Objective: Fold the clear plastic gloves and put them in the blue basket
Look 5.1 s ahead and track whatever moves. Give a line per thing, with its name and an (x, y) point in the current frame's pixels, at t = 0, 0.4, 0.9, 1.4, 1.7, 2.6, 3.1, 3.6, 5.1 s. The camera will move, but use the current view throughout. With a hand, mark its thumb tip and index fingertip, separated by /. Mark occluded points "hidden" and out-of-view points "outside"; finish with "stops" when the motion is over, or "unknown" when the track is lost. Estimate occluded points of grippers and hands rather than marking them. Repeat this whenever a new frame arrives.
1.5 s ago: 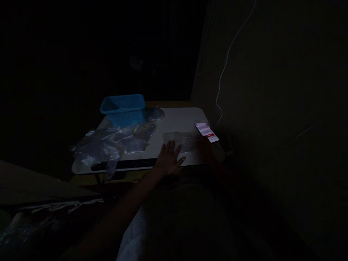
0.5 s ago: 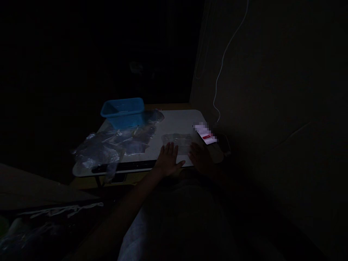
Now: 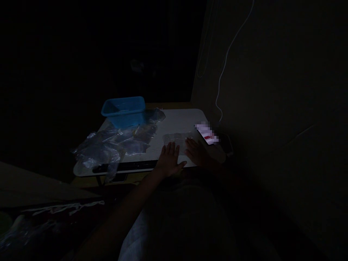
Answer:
right hand: (185, 151)/(184, 142) (186, 150)/(185, 141) (183, 147)/(182, 139) (183, 147)/(184, 138) (182, 149)/(185, 138) (183, 150)/(186, 138) (183, 150)/(186, 138) (184, 150)/(187, 138) (181, 144)/(183, 136)

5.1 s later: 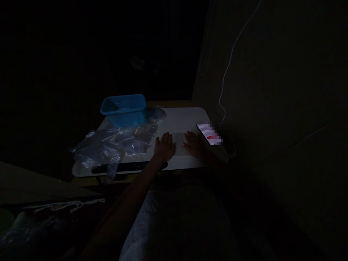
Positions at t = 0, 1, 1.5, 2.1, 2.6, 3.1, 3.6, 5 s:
left hand: (174, 143)/(171, 135) (174, 143)/(171, 135) (174, 143)/(171, 135) (174, 143)/(170, 134) (174, 142)/(170, 133) (182, 157)/(185, 150) (183, 154)/(182, 154) (167, 139)/(165, 138)
right hand: (183, 144)/(184, 135) (186, 143)/(189, 134) (186, 143)/(188, 134) (185, 142)/(189, 134) (188, 141)/(189, 131) (192, 137)/(191, 128) (195, 136)/(191, 128) (182, 137)/(182, 138)

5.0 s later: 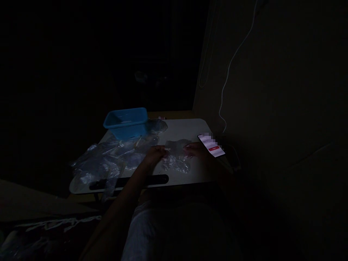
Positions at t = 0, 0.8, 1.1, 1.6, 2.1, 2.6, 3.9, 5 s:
right hand: (184, 149)/(184, 150) (185, 149)/(186, 154) (186, 148)/(187, 153) (187, 148)/(187, 152) (186, 148)/(187, 150) (188, 148)/(188, 150) (187, 148)/(186, 145) (193, 144)/(190, 141)

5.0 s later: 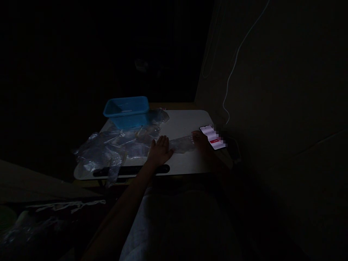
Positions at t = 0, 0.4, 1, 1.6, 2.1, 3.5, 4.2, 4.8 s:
right hand: (194, 136)/(191, 133) (196, 136)/(192, 132) (170, 151)/(168, 142) (173, 150)/(172, 141) (176, 148)/(175, 140) (186, 143)/(186, 136) (189, 140)/(188, 133) unknown

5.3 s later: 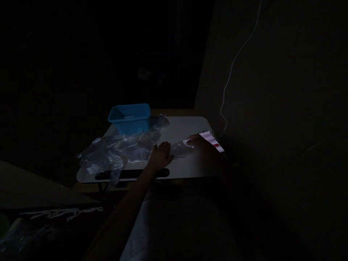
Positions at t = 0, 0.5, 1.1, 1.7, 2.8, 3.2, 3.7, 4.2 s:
clear plastic glove: (181, 149) (178, 153) (175, 144) (177, 145) (178, 148) (178, 149) (179, 147) (180, 146)
left hand: (172, 155)/(170, 144) (172, 144)/(173, 142) (170, 139)/(169, 143) (171, 143)/(170, 145) (170, 145)/(172, 144) (170, 145)/(171, 146) (171, 146)/(172, 144) (173, 150)/(175, 142)
right hand: (189, 143)/(187, 140) (184, 143)/(182, 142) (178, 145)/(178, 144) (182, 142)/(183, 145) (184, 142)/(182, 144) (186, 142)/(182, 143) (184, 143)/(183, 137) (186, 142)/(184, 136)

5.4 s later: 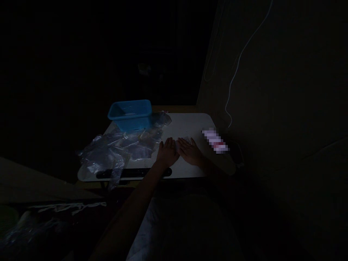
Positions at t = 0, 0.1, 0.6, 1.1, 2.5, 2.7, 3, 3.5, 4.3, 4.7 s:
left hand: (178, 151)/(175, 141) (178, 151)/(174, 141) (178, 150)/(174, 141) (179, 150)/(174, 141) (180, 152)/(178, 141) (180, 153)/(178, 141) (181, 153)/(178, 141) (176, 148)/(177, 150) (173, 146)/(173, 148) (173, 143)/(174, 145)
right hand: (178, 150)/(175, 143) (178, 149)/(176, 142) (179, 148)/(176, 142) (179, 148)/(177, 141) (187, 141)/(184, 135) unknown

